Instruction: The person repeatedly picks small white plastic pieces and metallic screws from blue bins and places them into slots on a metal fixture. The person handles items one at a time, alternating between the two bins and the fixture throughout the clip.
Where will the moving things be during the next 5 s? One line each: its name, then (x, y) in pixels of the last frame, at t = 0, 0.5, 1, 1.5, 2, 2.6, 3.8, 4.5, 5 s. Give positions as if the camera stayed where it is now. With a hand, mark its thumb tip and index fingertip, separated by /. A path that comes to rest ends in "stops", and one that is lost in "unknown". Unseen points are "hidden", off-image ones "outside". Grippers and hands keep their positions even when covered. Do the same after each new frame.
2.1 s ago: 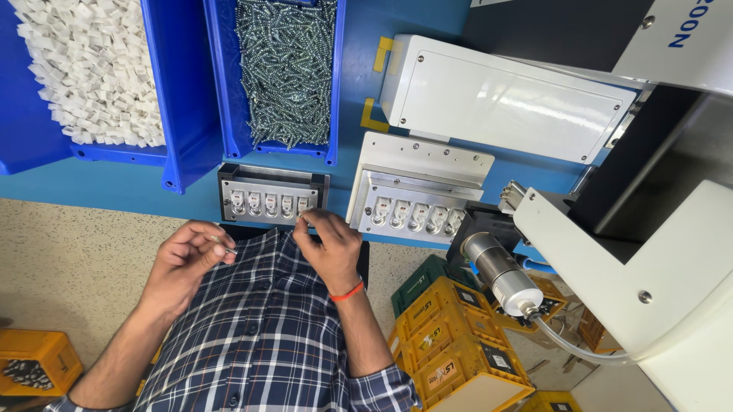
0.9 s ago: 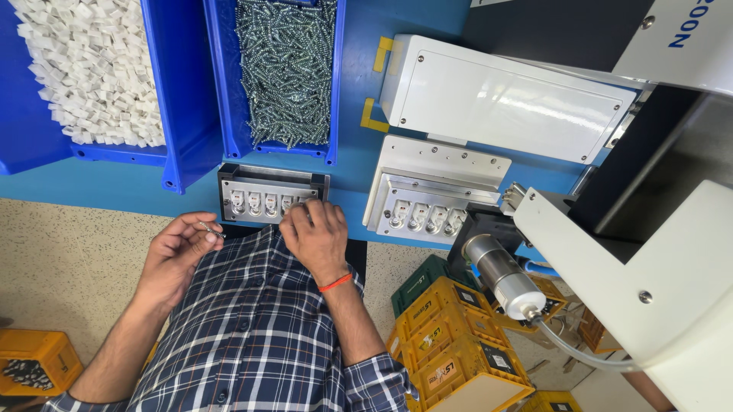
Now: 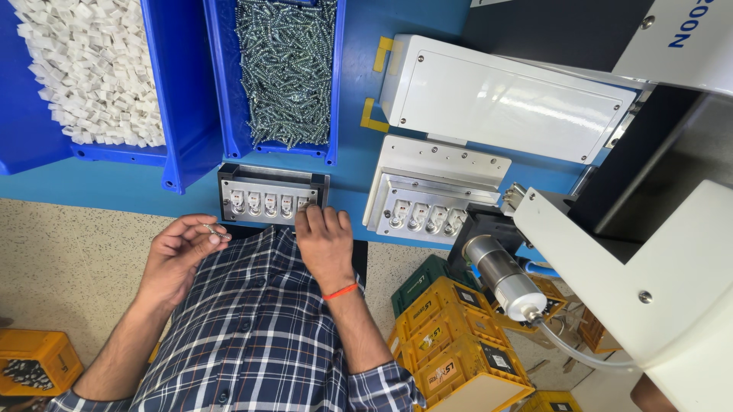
bunch of metal screws: (214, 231) (233, 239) (227, 238) (229, 241) (219, 267) (201, 235) (215, 217) hidden hidden
left hand: (213, 239)/(216, 220) (230, 248)/(240, 231) (229, 247)/(231, 233) (233, 253)/(238, 236) (221, 275)/(226, 263) (201, 242)/(210, 230) (215, 222)/(224, 211) (194, 226)/(202, 218) (195, 228)/(204, 221)
right hand: (305, 217)/(307, 213) (247, 261)/(242, 252) (285, 225)/(285, 217) (285, 220)/(280, 205) (228, 269)/(222, 263) (272, 225)/(275, 218) (256, 223)/(257, 216) (285, 140)/(282, 115) (277, 134)/(270, 116)

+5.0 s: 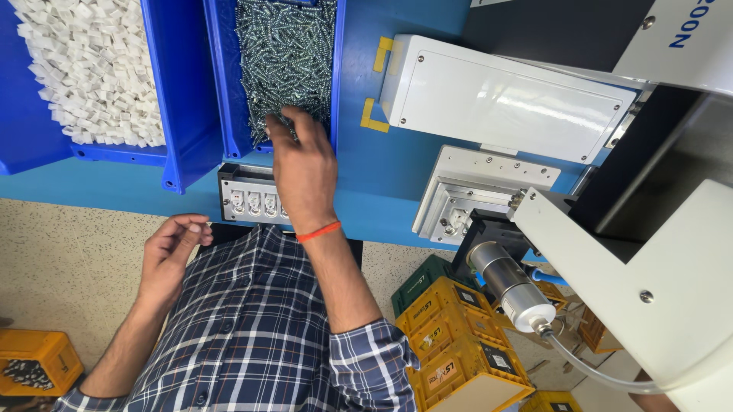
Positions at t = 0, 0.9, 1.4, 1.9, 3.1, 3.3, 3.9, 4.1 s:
bunch of metal screws: hidden (238, 252) (230, 240) hidden hidden hidden hidden (218, 238)
left hand: (196, 228)/(205, 221) (232, 254)/(242, 244) (234, 248)/(239, 222) (236, 242)/(243, 217) (238, 242)/(244, 217) (237, 242)/(244, 215) (236, 241)/(244, 217) (216, 240)/(225, 224)
right hand: (279, 135)/(272, 116) (246, 263)/(247, 252) (256, 226)/(254, 214) (255, 213)/(255, 205) (258, 214)/(261, 207) (259, 212)/(263, 207) (255, 222)/(260, 213) (246, 225)/(245, 215)

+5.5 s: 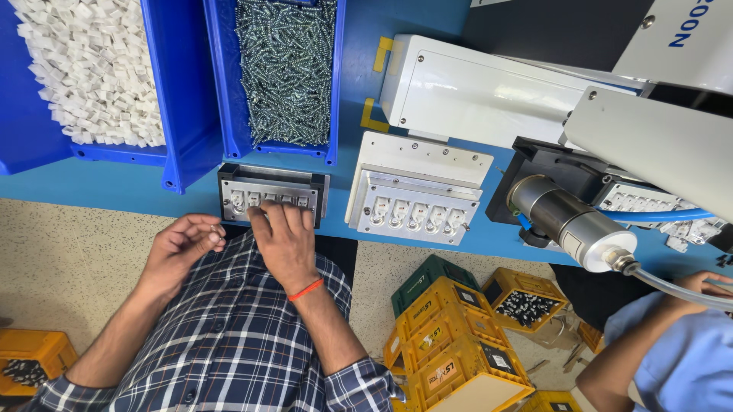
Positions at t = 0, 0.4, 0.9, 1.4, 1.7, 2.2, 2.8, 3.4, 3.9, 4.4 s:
bunch of metal screws: (218, 232) (216, 251) hidden hidden hidden hidden hidden hidden hidden hidden
handful of white plastic pieces: hidden hidden hidden (120, 82) (89, 76) (64, 83) (86, 187) (84, 139) (124, 211) (213, 239)
left hand: (213, 238)/(218, 223) (221, 252)/(220, 240) (167, 102)/(128, 39) (80, 72)/(108, 53) (79, 61)/(98, 58) (37, 64)/(76, 96) (48, 180)/(84, 197) (54, 112)/(79, 112) (118, 199)/(126, 200) (202, 228)/(215, 232)
right hand: (256, 220)/(253, 211) (253, 207)/(251, 201) (276, 258)/(297, 255) (273, 261)/(290, 256) (255, 260)/(271, 254) (227, 266)/(244, 244) (80, 206)/(117, 183) (291, 230)/(289, 222) (302, 209)/(304, 200) (301, 207)/(303, 199)

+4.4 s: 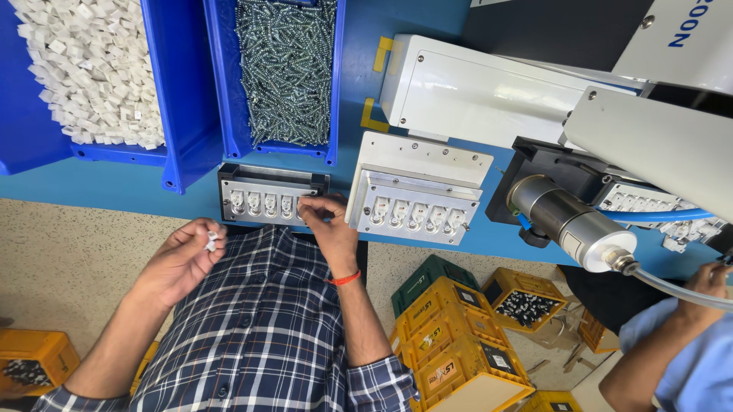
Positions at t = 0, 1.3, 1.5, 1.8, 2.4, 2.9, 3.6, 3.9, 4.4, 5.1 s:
handful of white plastic pieces: (212, 240) (214, 234) (215, 235) (212, 236) (214, 236) (218, 236) (207, 227) (208, 229) (211, 233) (191, 222)
left hand: (202, 229)/(214, 233) (214, 226)/(231, 221) (211, 226)/(230, 221) (207, 228)/(227, 219) (211, 229)/(234, 217) (215, 225)/(228, 219) (209, 226)/(225, 217) (215, 233)/(216, 228) (209, 216)/(228, 219) (185, 215)/(200, 207)
right hand: (300, 208)/(302, 200) (284, 208)/(284, 201) (286, 204)/(285, 199) (288, 206)/(286, 203) (234, 250)/(230, 240) (273, 209)/(270, 201) (270, 204)/(268, 198) (249, 218)/(247, 203) (242, 230)/(235, 219) (253, 206)/(251, 200)

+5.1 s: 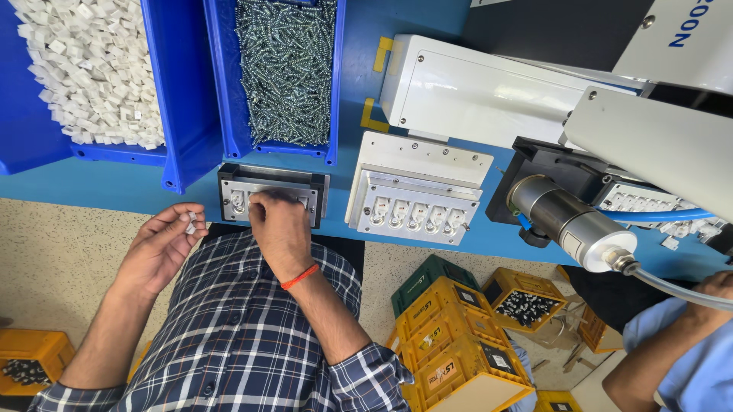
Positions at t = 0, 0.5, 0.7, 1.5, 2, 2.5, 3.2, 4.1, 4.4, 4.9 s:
white switch module: (237, 200) (237, 200) (237, 200) hidden hidden (207, 205) (219, 221) (168, 251) (160, 256) hidden
white switch module: (254, 202) (254, 202) (254, 202) hidden hidden (263, 212) hidden (180, 240) (171, 239) hidden
left hand: (185, 215)/(200, 208) (195, 220)/(202, 213) (196, 223)/(201, 215) (118, 188)/(107, 179) (204, 220)/(203, 205) (220, 223)/(212, 200) (209, 221)/(224, 212) (156, 227)/(172, 232) (132, 224)/(166, 218) (31, 215)/(62, 213)
right hand: (253, 207)/(250, 201) (242, 205)/(240, 197) (215, 231)/(214, 218) (237, 206)/(234, 200) (237, 196)/(237, 195) (261, 222)/(266, 202) (294, 216)/(300, 200) (297, 207)/(304, 202) (215, 247)/(221, 236) (576, 195)/(578, 183)

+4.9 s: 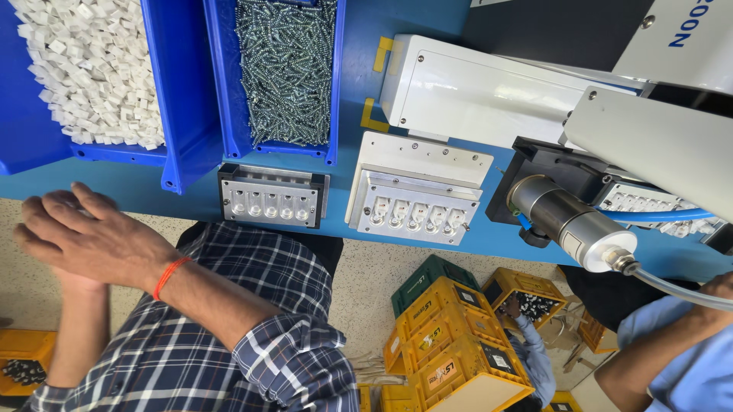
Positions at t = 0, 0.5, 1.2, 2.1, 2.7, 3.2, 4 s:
metal five-slot fixture plate: (269, 204) (269, 204) (395, 253) (656, 204) (723, 258) hidden hidden
metal five-slot fixture plate: (417, 215) (417, 215) (417, 215) (371, 271) (279, 210) stops
metal five-slot fixture plate: (647, 203) (647, 203) (647, 203) (519, 220) (429, 232) (415, 222) (421, 218)
left hand: (32, 214)/(63, 212) (231, 213)/(219, 188) (296, 266)/(291, 249) (335, 276)/(353, 241) (270, 233)/(276, 187) (275, 233)/(280, 186) (292, 252)/(286, 231)

